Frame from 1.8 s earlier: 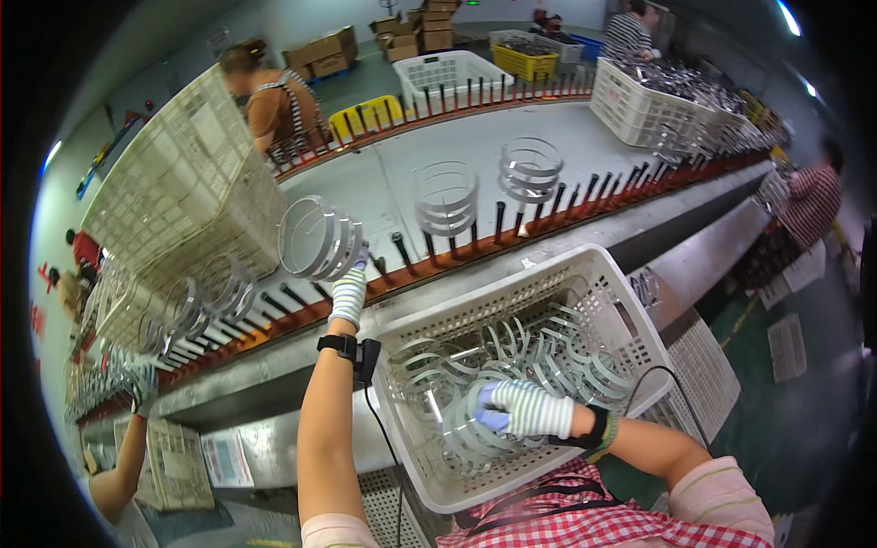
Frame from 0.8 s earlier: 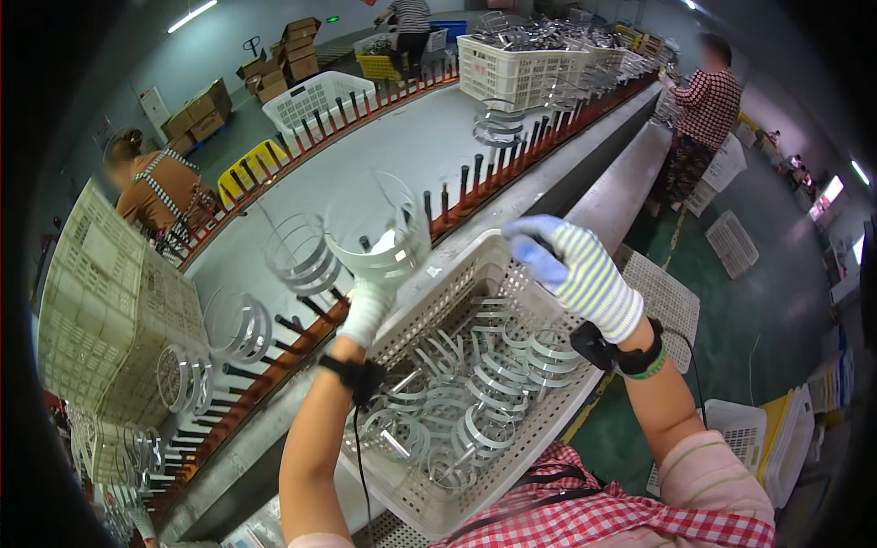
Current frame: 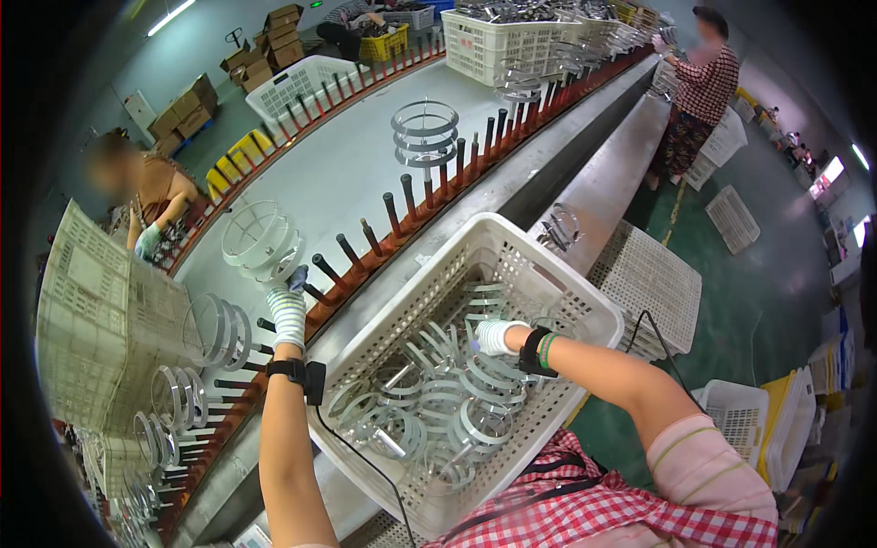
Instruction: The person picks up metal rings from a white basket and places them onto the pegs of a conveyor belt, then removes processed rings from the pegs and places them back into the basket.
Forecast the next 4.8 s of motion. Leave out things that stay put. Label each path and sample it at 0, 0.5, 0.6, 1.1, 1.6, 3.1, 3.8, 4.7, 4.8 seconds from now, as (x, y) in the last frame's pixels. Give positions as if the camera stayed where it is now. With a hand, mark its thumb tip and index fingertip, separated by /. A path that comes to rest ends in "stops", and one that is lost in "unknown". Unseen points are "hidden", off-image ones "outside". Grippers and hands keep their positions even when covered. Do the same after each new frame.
pale green triple-band metal ring: (263, 242) (230, 279) (259, 263) (214, 350) (184, 411) (160, 456) (160, 456) hidden hidden
pale green triple-band metal ring: (496, 377) (513, 343) (536, 317) (513, 310) (510, 312) (303, 237) (256, 305) (188, 392) (188, 392)
pale green triple-band metal ring: hidden hidden hidden hidden hidden (472, 330) (478, 332) (302, 231) (301, 237)
left hand: (302, 270)/(290, 263) (266, 299)/(266, 303) (288, 291)/(278, 283) (252, 351)/(245, 345) (244, 429)/(238, 423) (327, 275)/(321, 271) (301, 336)/(292, 334) (329, 273)/(319, 267) (326, 275)/(314, 271)
right hand: (483, 347)/(486, 348) (523, 324)/(521, 322) (543, 296)/(545, 302) (531, 275)/(534, 289) (523, 278)/(523, 287) (528, 281)/(522, 277) (482, 341)/(483, 337) (514, 310)/(511, 310) (508, 322)/(506, 321)

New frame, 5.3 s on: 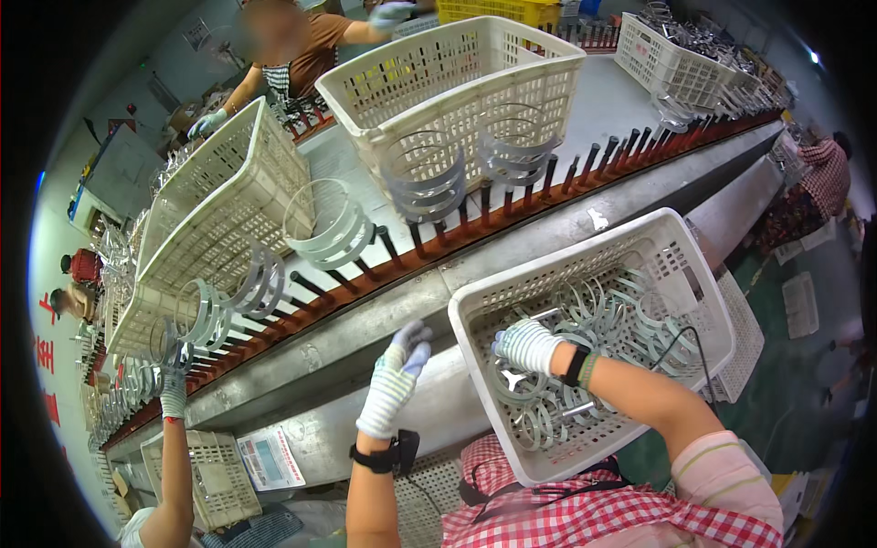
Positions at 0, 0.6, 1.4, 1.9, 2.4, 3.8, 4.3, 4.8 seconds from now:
pale green triple-band metal ring: (518, 377) (582, 307) (404, 174) (280, 299) stops
pale green triple-band metal ring: hidden hidden (600, 274) (623, 264) (567, 352) (303, 249) (156, 472) (156, 472)
pale green triple-band metal ring: hidden hidden (544, 316) (544, 316) hidden (592, 289) (629, 254) (346, 215)
left hand: (421, 350)/(416, 324) (519, 359)/(529, 335) (426, 215)/(419, 212) (535, 312)/(537, 311) (581, 422)/(611, 385) (386, 282)/(370, 266) (584, 313)/(583, 312) (397, 238)/(394, 234)
right hand: (509, 351)/(508, 350) (579, 282)/(571, 257) (642, 254)/(637, 249) (599, 289)/(594, 285) (600, 404)/(576, 407) (605, 282)/(600, 279) (691, 231)/(680, 214) (639, 341)/(635, 335)

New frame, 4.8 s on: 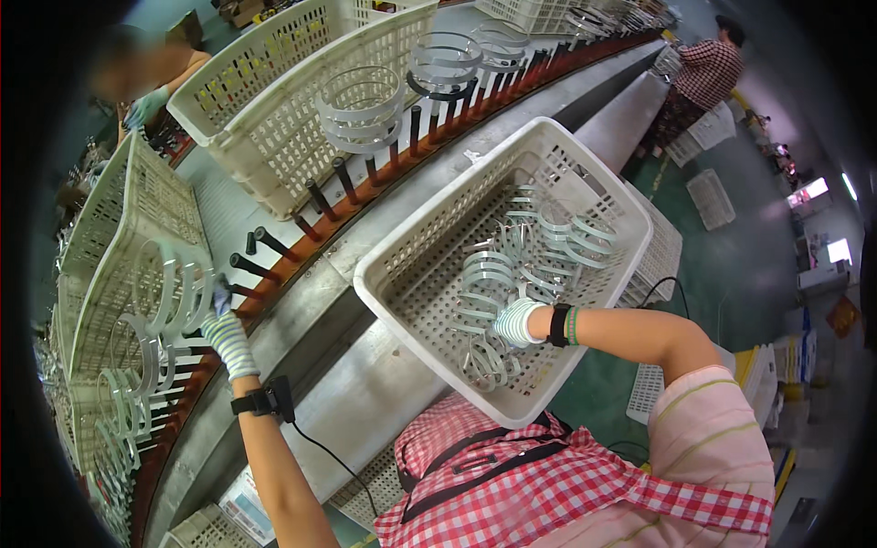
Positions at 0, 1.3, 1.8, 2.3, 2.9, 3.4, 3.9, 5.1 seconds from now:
pale green triple-band metal ring: (171, 288) (145, 343) (133, 474) (133, 474) (133, 474) (133, 474) (133, 474) hidden
pale green triple-band metal ring: (488, 285) (129, 262) (170, 366) (147, 477) (147, 477) (147, 477) (147, 477) hidden
white perforated plastic basket: (206, 532) (206, 532) (206, 532) outside outside (287, 508) (367, 442) (347, 405)
grey triple-band metal ring: hidden hidden hidden hidden hidden outside (323, 516) (174, 275)
left hand: (220, 296)/(220, 290) (185, 335)/(173, 327) (214, 515)/(195, 515) outside outside (287, 547)/(287, 542) (289, 519)/(283, 509) (270, 204)/(259, 190)
right hand: (515, 339)/(510, 330) (218, 286)/(220, 283) (234, 341)/(230, 329) (272, 492)/(256, 469) outside/(276, 533) (345, 527)/(336, 499) (460, 409)/(457, 377) (399, 288)/(395, 250)

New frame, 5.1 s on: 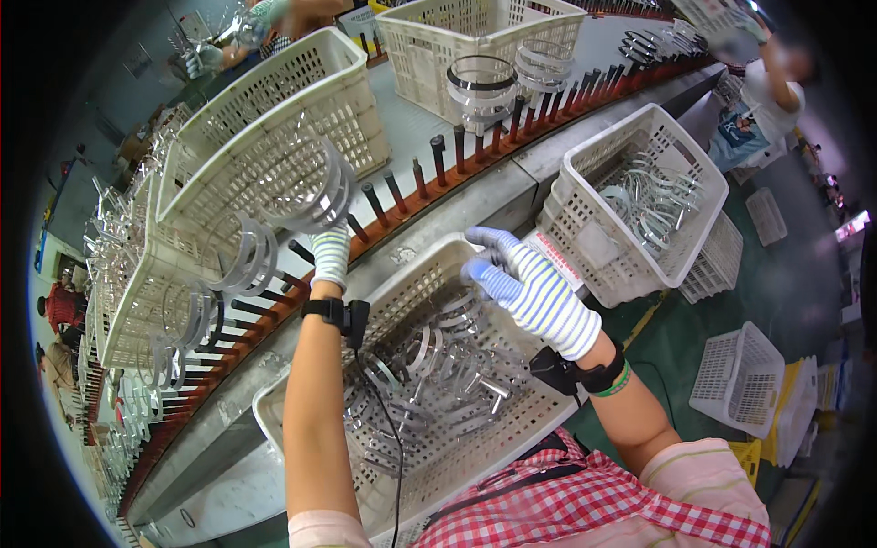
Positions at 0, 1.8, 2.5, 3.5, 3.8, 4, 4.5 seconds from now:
grey and black banded metal ring: hidden hidden hidden (295, 240) (257, 220) (264, 221) (220, 267)
grey triple-band metal ring: hidden hidden hidden hidden hidden (449, 313) (422, 327)
left hand: (345, 205)/(334, 192) (289, 262)/(275, 245) (380, 202)/(378, 177) (324, 255)/(321, 233) (267, 247)/(265, 239) (277, 264)/(280, 252) (251, 286)/(252, 282)
right hand: (472, 272)/(468, 245) (414, 382)/(417, 374) (449, 371)/(457, 360) (409, 272)/(411, 241) (388, 305)/(392, 291) (422, 298)/(434, 296) (426, 304)/(439, 300)

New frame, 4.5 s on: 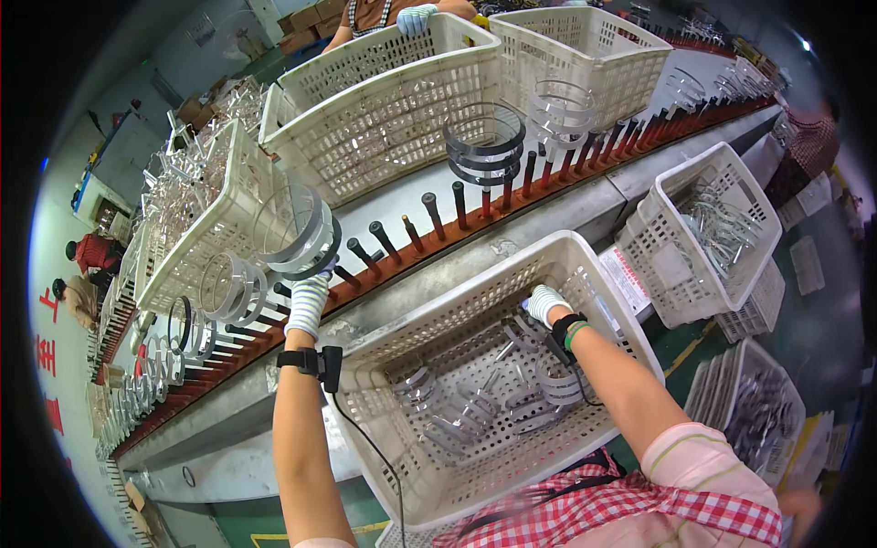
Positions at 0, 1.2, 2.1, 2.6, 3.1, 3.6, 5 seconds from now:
grey and black banded metal ring: (297, 233) (189, 346) hidden hidden hidden hidden hidden
grey triple-band metal ring: (525, 326) (265, 255) (237, 323) (237, 323) hidden hidden hidden
grey triple-band metal ring: hidden (504, 322) (411, 251) (360, 215) (297, 289) stops
grey triple-band metal ring: hidden hidden hidden (442, 381) (414, 411) (362, 464) (258, 335)
left hand: (334, 260)/(334, 257) (301, 275)/(299, 269) (432, 295)/(451, 274) (394, 258)/(387, 259) (344, 388)/(352, 378) (350, 488)/(333, 463) (376, 470)/(376, 461)
right hand: (527, 303)/(538, 301) (515, 315)/(517, 314) (567, 213)/(549, 206) (485, 361)/(488, 359) (401, 402)/(407, 396) (380, 442)/(385, 439) (425, 471)/(422, 465)

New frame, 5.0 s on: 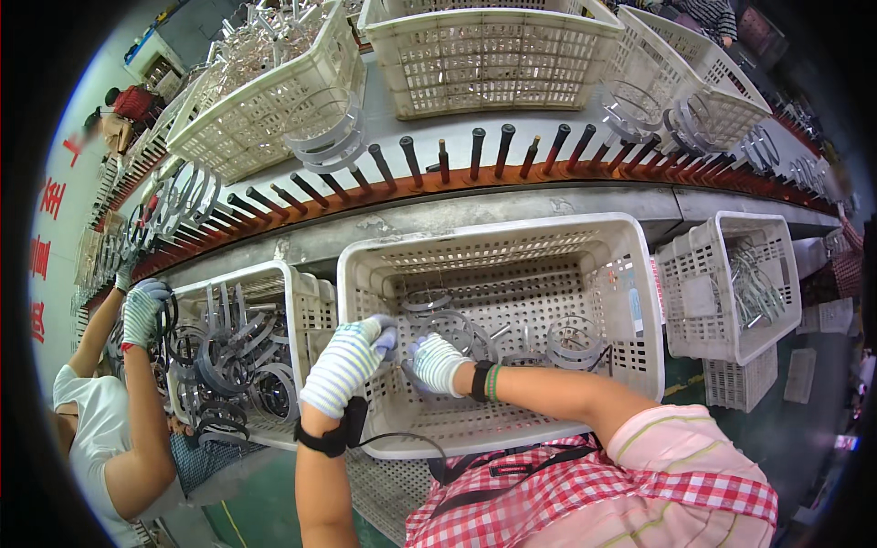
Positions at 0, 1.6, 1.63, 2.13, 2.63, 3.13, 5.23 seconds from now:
grey triple-band metal ring: (449, 342) (191, 125) (193, 128) (240, 157) (231, 138) (231, 138) hidden
grey triple-band metal ring: (428, 301) (428, 301) (428, 301) (428, 301) (425, 281) (464, 311) (458, 105)
left hand: (390, 335)/(392, 327) (284, 188)/(298, 193) (284, 176)/(297, 178) (277, 164)/(281, 164) (359, 164)/(369, 155) (446, 319)/(437, 311) (566, 320)/(564, 309)
right hand: (428, 369)/(426, 361) (445, 105)/(473, 31) (422, 84)/(451, 9) (454, 158)/(456, 126) (422, 274)/(432, 275) (466, 281)/(469, 281) (446, 137)/(443, 135)

